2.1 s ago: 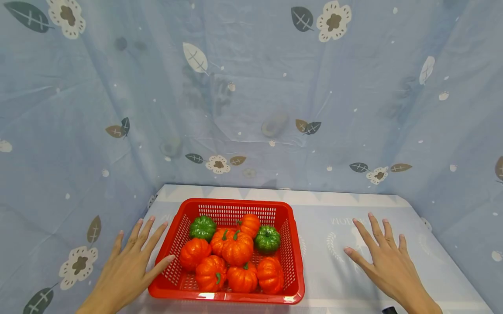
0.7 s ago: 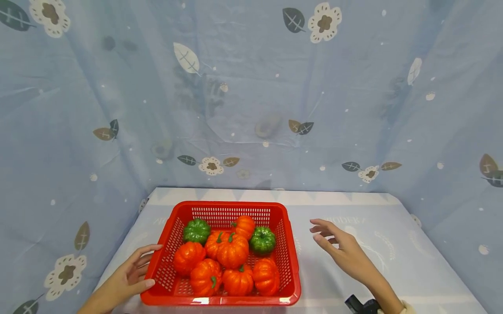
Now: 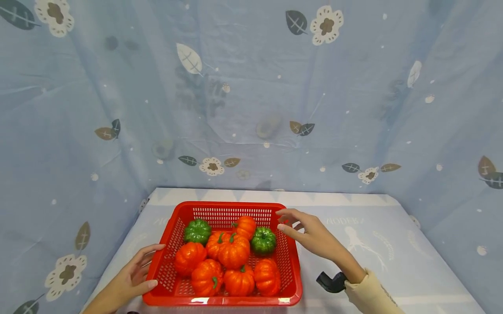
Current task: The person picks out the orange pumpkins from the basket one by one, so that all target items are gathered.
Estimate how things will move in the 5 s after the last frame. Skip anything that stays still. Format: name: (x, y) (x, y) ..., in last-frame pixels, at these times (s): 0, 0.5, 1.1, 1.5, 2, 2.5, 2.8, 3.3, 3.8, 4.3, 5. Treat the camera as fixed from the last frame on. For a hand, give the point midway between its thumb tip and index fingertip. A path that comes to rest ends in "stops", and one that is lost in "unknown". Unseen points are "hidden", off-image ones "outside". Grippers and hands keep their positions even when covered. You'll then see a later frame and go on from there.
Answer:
orange pumpkin: (233, 251) (233, 251) (233, 251) (232, 253) (233, 247) (249, 229) (264, 220) (281, 212) (297, 206) (306, 207) (313, 215)
right hand: (275, 222) (238, 229) (226, 246) (223, 253) (225, 248) (244, 226) (258, 220) (277, 210) (293, 204) (303, 204) (310, 212)

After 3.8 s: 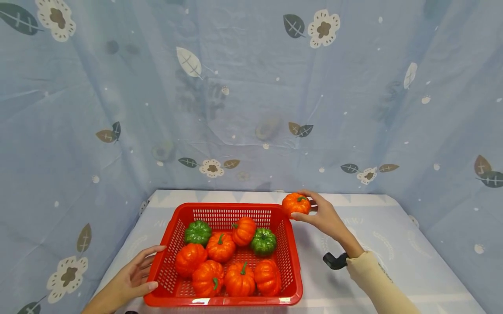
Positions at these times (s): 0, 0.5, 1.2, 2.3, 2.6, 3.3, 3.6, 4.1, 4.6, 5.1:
orange pumpkin: (296, 206) (306, 207) (313, 215) stops
right hand: (293, 204) (302, 205) (310, 212) (297, 195) (283, 195) (236, 212) (230, 221) (232, 230) (234, 233) (235, 225)

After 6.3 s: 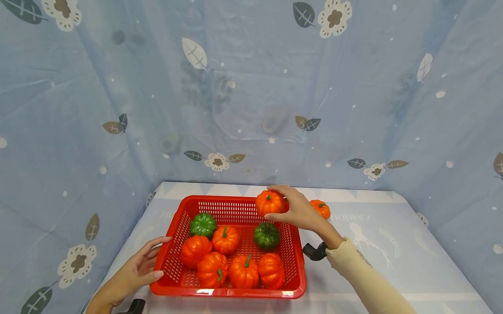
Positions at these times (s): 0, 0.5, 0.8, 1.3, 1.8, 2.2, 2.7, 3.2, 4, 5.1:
orange pumpkin: (270, 204) (283, 200) (292, 201) (311, 200) (328, 200) (340, 198) (345, 203) (350, 213) stops
right hand: (264, 203) (277, 200) (287, 199) (306, 199) (325, 197) (338, 195) (344, 199) (348, 209) (347, 199) (271, 198)

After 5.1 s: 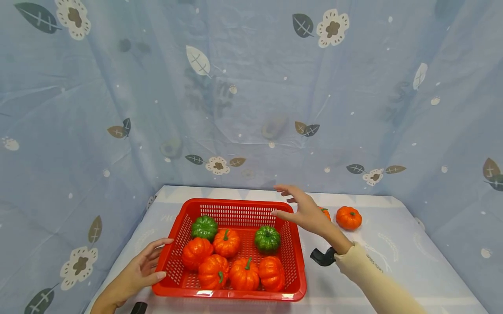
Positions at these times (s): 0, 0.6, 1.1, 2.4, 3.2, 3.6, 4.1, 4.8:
orange pumpkin: (227, 242) (227, 242) (227, 242) (226, 243) (227, 244) (232, 232) (243, 224) (271, 216)
right hand: (272, 201) (235, 221) (225, 231) (222, 243) (222, 245) (226, 234) (237, 224) (267, 215)

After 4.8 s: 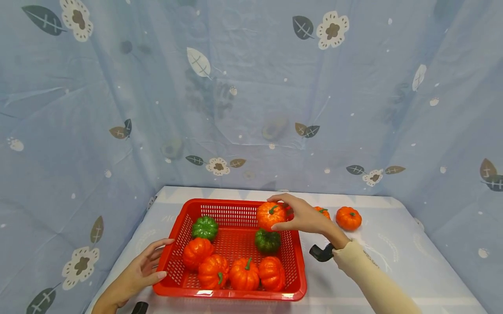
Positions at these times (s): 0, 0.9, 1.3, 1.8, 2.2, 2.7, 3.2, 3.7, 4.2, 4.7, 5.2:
orange pumpkin: (271, 216) (313, 211) (338, 215) (367, 220) (379, 223) stops
right hand: (268, 215) (312, 210) (337, 213) (367, 218) (380, 220) (383, 220) (382, 217) (385, 207) (349, 193) (302, 199) (267, 210)

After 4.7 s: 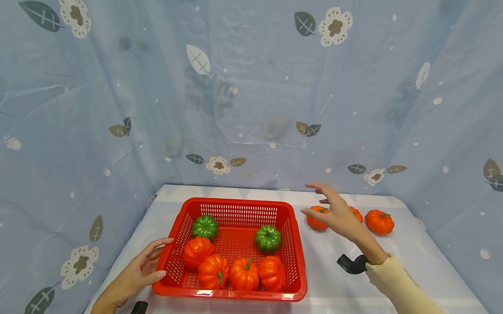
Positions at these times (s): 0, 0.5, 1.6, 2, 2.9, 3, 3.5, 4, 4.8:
orange pumpkin: (272, 273) (272, 273) (272, 273) (271, 273) (273, 238) (274, 235) (280, 225) (288, 222) (314, 224)
right hand: (303, 199) (267, 209) (254, 268) (261, 275) (264, 237) (265, 233) (273, 223) (284, 221) (311, 222)

